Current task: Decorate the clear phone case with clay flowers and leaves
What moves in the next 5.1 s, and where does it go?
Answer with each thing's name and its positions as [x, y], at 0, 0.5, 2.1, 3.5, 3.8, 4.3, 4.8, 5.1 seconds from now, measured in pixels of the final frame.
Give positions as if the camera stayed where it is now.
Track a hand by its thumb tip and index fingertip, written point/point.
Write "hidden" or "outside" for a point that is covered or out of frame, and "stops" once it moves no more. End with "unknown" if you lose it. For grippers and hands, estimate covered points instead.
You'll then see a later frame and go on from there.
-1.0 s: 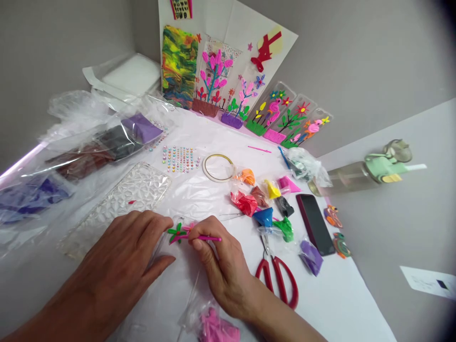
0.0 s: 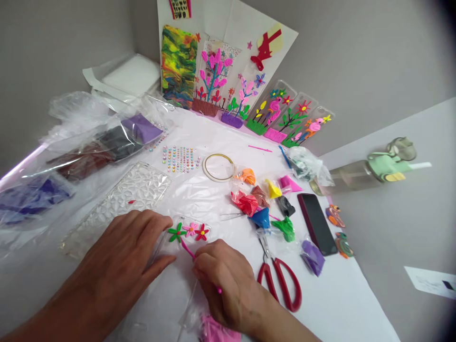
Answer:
bag of blue clay: [261, 219] [261, 219] [261, 219] [261, 219] [261, 219] [261, 219] [283, 261] outside
left hand: [172, 243]/[174, 230] [171, 243]/[173, 231] [115, 215]/[117, 200] [156, 232]/[158, 193] [154, 243]/[156, 195] [191, 280]/[190, 232] [204, 293]/[203, 249] [232, 325]/[215, 275]
right hand: [205, 271]/[188, 277] [200, 270]/[181, 271] [228, 264]/[234, 278] [347, 230]/[323, 218] [308, 230]/[296, 223] [283, 237]/[273, 232] [272, 242]/[265, 236] [235, 279]/[240, 257]

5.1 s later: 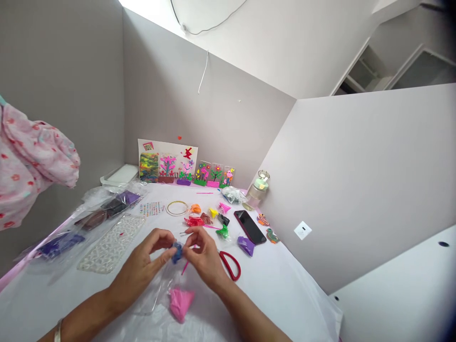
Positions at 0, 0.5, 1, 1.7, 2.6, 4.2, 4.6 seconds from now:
bag of blue clay: [177, 252] [179, 247] [188, 242] [181, 263] [186, 248] [188, 252] [188, 252]
left hand: [174, 244]/[171, 243] [175, 245]/[169, 244] [177, 250]/[173, 251] [174, 244]/[171, 251] [172, 238]/[161, 243] [176, 261]/[177, 263] unknown
right hand: [183, 248]/[184, 235] [181, 255]/[177, 242] [178, 264]/[162, 257] [167, 266]/[175, 248] [183, 245]/[186, 241] [181, 263]/[187, 251] [172, 264]/[185, 250]

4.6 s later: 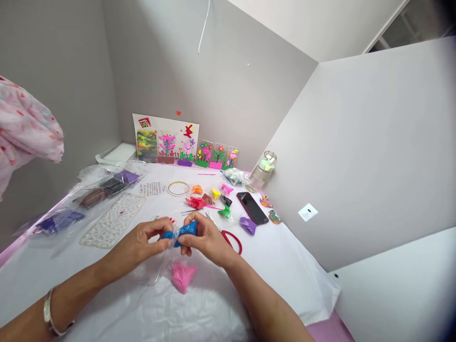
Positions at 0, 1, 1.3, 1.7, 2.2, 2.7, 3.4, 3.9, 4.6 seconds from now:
lump of blue clay: hidden [148, 222] [152, 228] [149, 226] [144, 223] [145, 226] [152, 233] [152, 231] [152, 229]
right hand: [172, 242]/[185, 229] [182, 224]/[192, 223] [183, 225]/[192, 223] [180, 229]/[190, 227] [179, 226]/[189, 225] [181, 227]/[190, 223] [178, 231]/[187, 229] [179, 228]/[190, 225] [183, 223]/[192, 220]

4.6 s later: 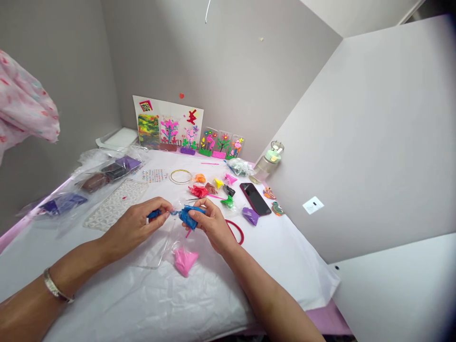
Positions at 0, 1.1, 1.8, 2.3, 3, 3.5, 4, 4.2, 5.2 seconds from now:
bag of blue clay: [190, 217] [171, 242] [168, 234] [185, 221] [206, 224] [206, 224] [206, 224] hidden hidden
lump of blue clay: [155, 215] [154, 215] [148, 209] hidden hidden hidden hidden [174, 199] [178, 214]
left hand: [170, 212]/[171, 213] [174, 214]/[171, 220] [168, 205]/[171, 205] [168, 208]/[167, 210] [179, 212]/[194, 221] [127, 188]/[186, 193] [115, 186]/[172, 188] [122, 189]/[179, 195] [175, 217]/[176, 214]
right hand: [187, 210]/[195, 208] [168, 238]/[175, 230] [179, 220]/[181, 219] [193, 208]/[193, 205] [153, 252]/[146, 221] [127, 207]/[151, 162] [122, 238]/[135, 187] [140, 215]/[168, 172] [176, 210]/[181, 210]

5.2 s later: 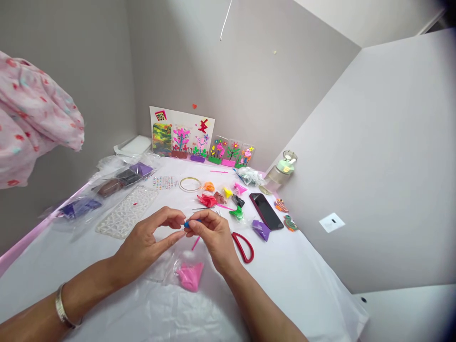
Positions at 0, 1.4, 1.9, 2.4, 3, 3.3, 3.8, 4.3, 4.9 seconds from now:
lump of blue clay: [187, 225] [180, 238] [190, 228] [188, 230] [187, 230] stops
small blue clay petal: hidden [174, 216] hidden hidden [171, 212] [170, 215] [168, 219] [164, 229] [162, 226]
left hand: [184, 228]/[184, 225] [177, 218]/[177, 220] [176, 212]/[173, 217] [168, 207]/[168, 211] [171, 214]/[174, 213] [173, 212]/[162, 218] [171, 221]/[174, 222] [167, 230]/[166, 233] [163, 227]/[163, 231]
right hand: [185, 222]/[189, 221] [174, 238]/[185, 234] [187, 218]/[190, 224] [185, 221]/[188, 226] [185, 221]/[187, 227] [184, 221]/[187, 227] [184, 223]/[186, 229] stops

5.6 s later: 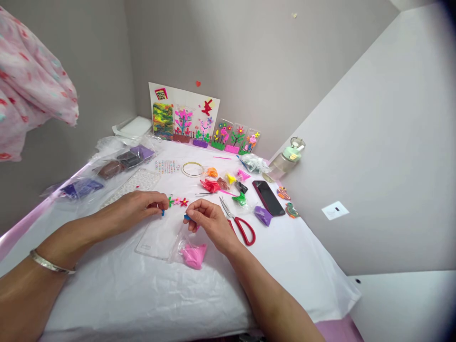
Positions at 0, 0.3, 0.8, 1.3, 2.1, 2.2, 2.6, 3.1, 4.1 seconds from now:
lump of blue clay: [187, 218] [186, 218] [186, 220] [188, 215] [178, 221] [176, 223] [184, 214] [188, 211] [185, 213]
left hand: [162, 211]/[163, 213] [161, 208]/[164, 213] [164, 208]/[169, 213] [171, 207]/[174, 208] [174, 208]/[172, 210] [171, 198]/[171, 198] [168, 199]/[175, 199] [168, 192]/[154, 205] [166, 200]/[163, 204]
right hand: [183, 210]/[187, 215] [183, 210]/[186, 216] [182, 212]/[186, 216] [177, 220]/[185, 214] [170, 227]/[181, 224] [169, 227]/[180, 224] [179, 214]/[187, 216] [180, 214]/[181, 209] [181, 213]/[181, 212]

